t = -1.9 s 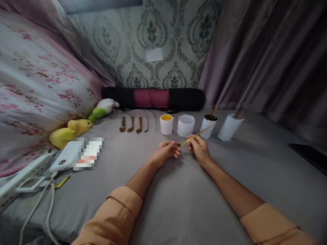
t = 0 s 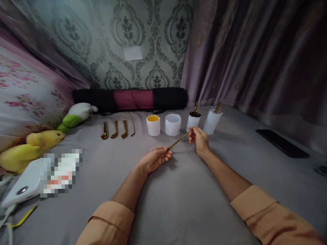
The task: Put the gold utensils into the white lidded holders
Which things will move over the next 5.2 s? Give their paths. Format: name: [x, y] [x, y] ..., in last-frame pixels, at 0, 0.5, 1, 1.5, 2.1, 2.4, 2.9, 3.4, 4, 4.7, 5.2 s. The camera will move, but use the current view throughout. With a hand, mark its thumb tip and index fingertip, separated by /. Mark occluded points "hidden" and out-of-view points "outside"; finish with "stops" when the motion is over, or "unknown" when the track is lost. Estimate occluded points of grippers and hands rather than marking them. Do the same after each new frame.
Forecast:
thin gold utensil: [180, 140] [180, 139] [180, 138] [177, 137] [193, 123] [206, 110] [213, 102] [209, 103] [201, 107] [198, 110] [196, 111]
right hand: [194, 128]/[189, 129] [197, 126]/[194, 127] [196, 125]/[194, 127] [193, 123]/[192, 125] [212, 107]/[210, 110] [230, 94]/[225, 96] [234, 84]/[229, 89] [223, 87]/[217, 90] [207, 94]/[205, 97] [201, 102]/[200, 105] [197, 104]/[196, 107]

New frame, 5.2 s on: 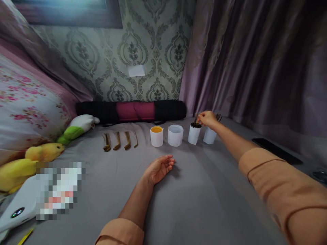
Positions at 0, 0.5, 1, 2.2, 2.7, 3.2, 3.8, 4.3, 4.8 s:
left hand: [169, 157]/[172, 156] [169, 157]/[172, 156] [169, 157]/[172, 156] [168, 156]/[170, 155] [167, 154]/[169, 153] [155, 149]/[156, 150] [139, 143]/[141, 142] [138, 141]/[139, 141] [138, 144]/[139, 143]
right hand: [198, 116]/[197, 119] [197, 117]/[196, 120] [198, 117]/[196, 120] [189, 135]/[187, 139] [183, 144]/[181, 149] stops

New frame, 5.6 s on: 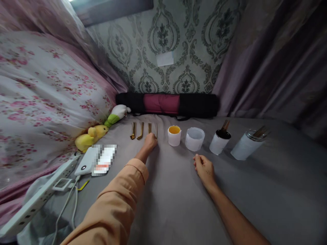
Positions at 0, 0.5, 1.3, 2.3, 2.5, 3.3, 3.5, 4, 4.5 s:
thin gold utensil: [157, 130] [159, 132] [163, 139] [168, 137] [175, 135] [193, 154] [200, 150] [202, 154] [202, 155]
left hand: [155, 141]/[157, 139] [159, 139]/[160, 139] [167, 148]/[168, 146] [172, 152]/[175, 147] [175, 156]/[179, 150] [180, 162]/[186, 158] [181, 163]/[187, 159] stops
right hand: [197, 155]/[194, 160] [197, 155]/[194, 160] [197, 155]/[194, 160] [196, 155]/[193, 160] [195, 155]/[193, 159] [197, 156]/[194, 154] stops

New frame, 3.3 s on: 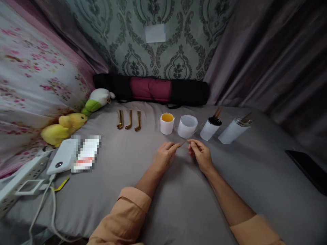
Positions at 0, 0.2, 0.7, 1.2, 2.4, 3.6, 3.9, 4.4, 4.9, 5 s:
thin gold utensil: [187, 141] [194, 137] [196, 140] [195, 141] [199, 141] [197, 142] [197, 142] stops
left hand: [176, 150]/[181, 145] [176, 151]/[182, 146] [177, 151]/[182, 148] [177, 151]/[181, 149] [180, 148]/[183, 150] stops
right hand: [193, 143]/[189, 141] [193, 144]/[189, 140] [193, 144]/[190, 140] [194, 142]/[190, 141] [198, 141]/[195, 141] [201, 140]/[194, 142] [205, 139]/[197, 140] [216, 137]/[208, 136] [220, 136]/[212, 136] [220, 136]/[212, 136]

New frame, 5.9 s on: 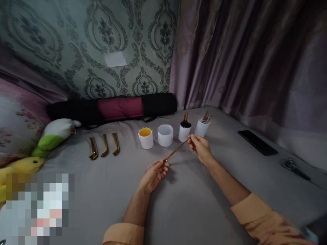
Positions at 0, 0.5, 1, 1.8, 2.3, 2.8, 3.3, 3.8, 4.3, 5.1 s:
thin gold utensil: [177, 150] [180, 146] [198, 119] [198, 113] [193, 116] [190, 118] stops
right hand: [192, 135]/[189, 138] [198, 128]/[196, 132] [218, 102]/[215, 107] [211, 96]/[209, 100] [199, 102]/[197, 106] [193, 109]/[191, 112] [190, 112]/[189, 115] [190, 115]/[188, 116] [190, 115]/[187, 116] [192, 112]/[190, 114]

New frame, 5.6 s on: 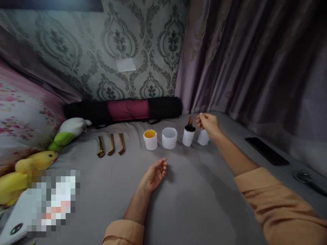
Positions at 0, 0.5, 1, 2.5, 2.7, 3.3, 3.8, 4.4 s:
left hand: [163, 161]/[165, 159] [163, 162]/[165, 160] [163, 161]/[165, 160] [157, 159]/[157, 158] [152, 157]/[150, 157] [132, 150]/[133, 150] [119, 147]/[120, 147] [121, 149]/[121, 149]
right hand: [199, 113]/[197, 118] [202, 120]/[200, 124] [189, 137]/[189, 142] [174, 149]/[173, 154] stops

